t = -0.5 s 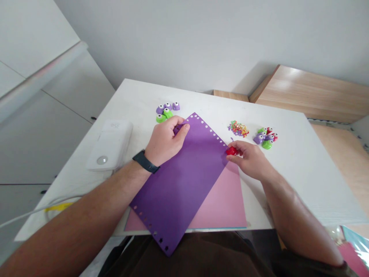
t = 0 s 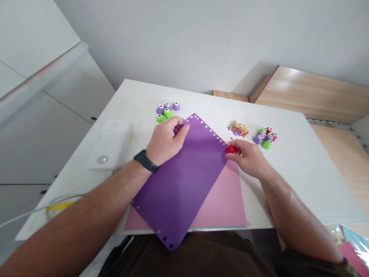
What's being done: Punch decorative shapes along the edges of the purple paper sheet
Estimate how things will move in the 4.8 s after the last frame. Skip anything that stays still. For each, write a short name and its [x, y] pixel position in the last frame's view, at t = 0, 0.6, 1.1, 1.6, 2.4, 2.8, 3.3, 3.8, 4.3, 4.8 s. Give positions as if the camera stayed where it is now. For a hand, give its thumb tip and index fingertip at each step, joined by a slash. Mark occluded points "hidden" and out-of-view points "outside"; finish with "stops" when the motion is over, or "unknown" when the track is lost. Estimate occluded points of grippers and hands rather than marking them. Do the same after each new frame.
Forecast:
red craft punch: [231, 150] [231, 149] [233, 146] [234, 144] [235, 142] [238, 141] [237, 142] [237, 141] [238, 138] [235, 140]
left hand: [189, 126]/[186, 128] [189, 127]/[186, 129] [188, 126]/[185, 129] [188, 126]/[184, 128] [186, 125]/[183, 128] [186, 126]/[183, 128] [185, 125]/[182, 127] [184, 125]/[181, 127] [178, 125]/[177, 127] [181, 125]/[178, 127]

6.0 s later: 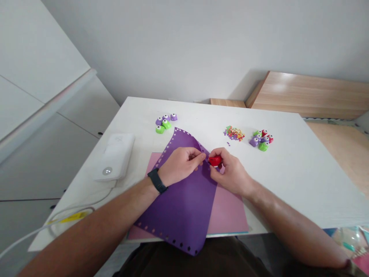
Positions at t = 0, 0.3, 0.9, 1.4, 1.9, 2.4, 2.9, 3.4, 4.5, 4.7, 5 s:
red craft punch: [215, 161] [217, 159] [218, 164] [220, 164] [220, 164] [219, 164] [219, 164] [219, 165] [247, 140] [248, 140] [231, 155]
right hand: [212, 168]/[210, 159] [212, 165]/[211, 155] [209, 166]/[211, 165] [211, 166]/[211, 164] [212, 166]/[211, 165] [212, 166]/[211, 166] [212, 166]/[211, 165] [212, 167]/[211, 166] [240, 141]/[241, 140] [239, 140]/[242, 139] [217, 167]/[220, 148]

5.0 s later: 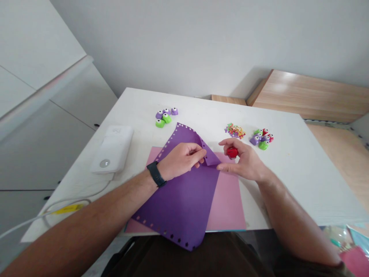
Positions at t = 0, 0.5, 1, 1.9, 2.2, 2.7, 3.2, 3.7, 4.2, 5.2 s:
purple paper sheet: [180, 189] [180, 184] [180, 182] [180, 182] [189, 182] stops
red craft punch: [232, 152] [235, 149] [230, 157] [233, 155] [234, 143] [235, 139] [235, 138] [233, 137] [232, 137] [235, 132]
left hand: [209, 152]/[205, 160] [199, 139]/[197, 136] [191, 135]/[191, 124] [185, 128]/[183, 129] [185, 127]/[182, 128] [185, 127]/[183, 129] stops
right hand: [218, 164]/[221, 145] [224, 145]/[228, 154] [224, 144]/[226, 153] [226, 142]/[226, 150] [235, 141]/[228, 137] [238, 133]/[234, 134] [238, 133]/[234, 134] [233, 137]/[232, 135] [231, 137]/[230, 135] [234, 134]/[232, 126]

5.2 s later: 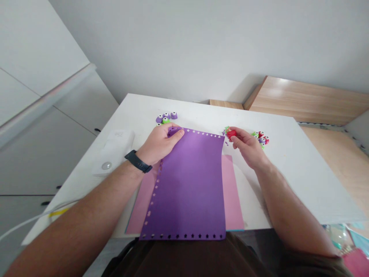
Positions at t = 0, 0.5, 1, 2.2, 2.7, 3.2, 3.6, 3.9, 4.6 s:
purple paper sheet: [189, 182] [189, 183] [189, 183] [189, 182] [189, 183] [191, 182] [190, 182] [188, 180] [179, 176]
red craft punch: [232, 135] [229, 133] [225, 136] [224, 139] [224, 138] [223, 138] [222, 138] [222, 138] [218, 137]
left hand: [186, 131]/[185, 132] [187, 132]/[185, 133] [186, 131]/[185, 133] [187, 131]/[185, 133] [186, 131]/[185, 133] [186, 131]/[185, 133] [185, 131]/[183, 132] [182, 131]/[179, 127] [218, 140]/[212, 130]
right hand: [230, 137]/[229, 129] [228, 137]/[224, 127] [225, 140]/[218, 132] [223, 144]/[217, 140] [223, 143]/[218, 141] [222, 142]/[219, 140] [221, 142]/[218, 140] [221, 141]/[218, 140] [217, 140]/[215, 140]

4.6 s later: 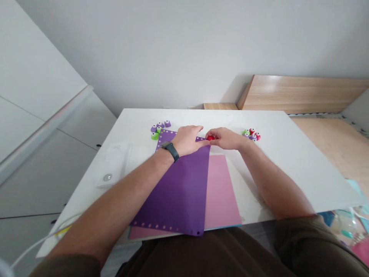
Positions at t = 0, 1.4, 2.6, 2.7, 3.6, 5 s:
red craft punch: [211, 138] [207, 140] [210, 134] [210, 133] [224, 135] [226, 135]
left hand: [210, 142]/[204, 132] [210, 149]/[206, 140] [198, 140]/[199, 139] [198, 140]/[199, 139] [199, 140]/[200, 140] [196, 132]/[196, 133]
right hand: [210, 142]/[208, 142] [209, 145]/[204, 143] [209, 138]/[204, 134] [209, 138]/[206, 133] [225, 133]/[223, 135] [222, 137]/[224, 136]

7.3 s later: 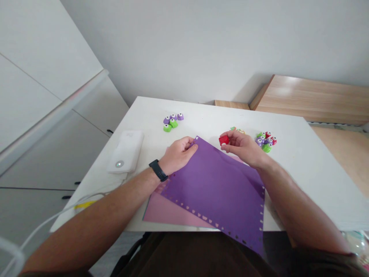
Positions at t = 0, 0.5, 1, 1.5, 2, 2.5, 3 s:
red craft punch: [224, 140] [206, 139] [202, 140] stops
right hand: [221, 147]/[221, 141] [203, 143]/[201, 140] [201, 145]/[197, 141] stops

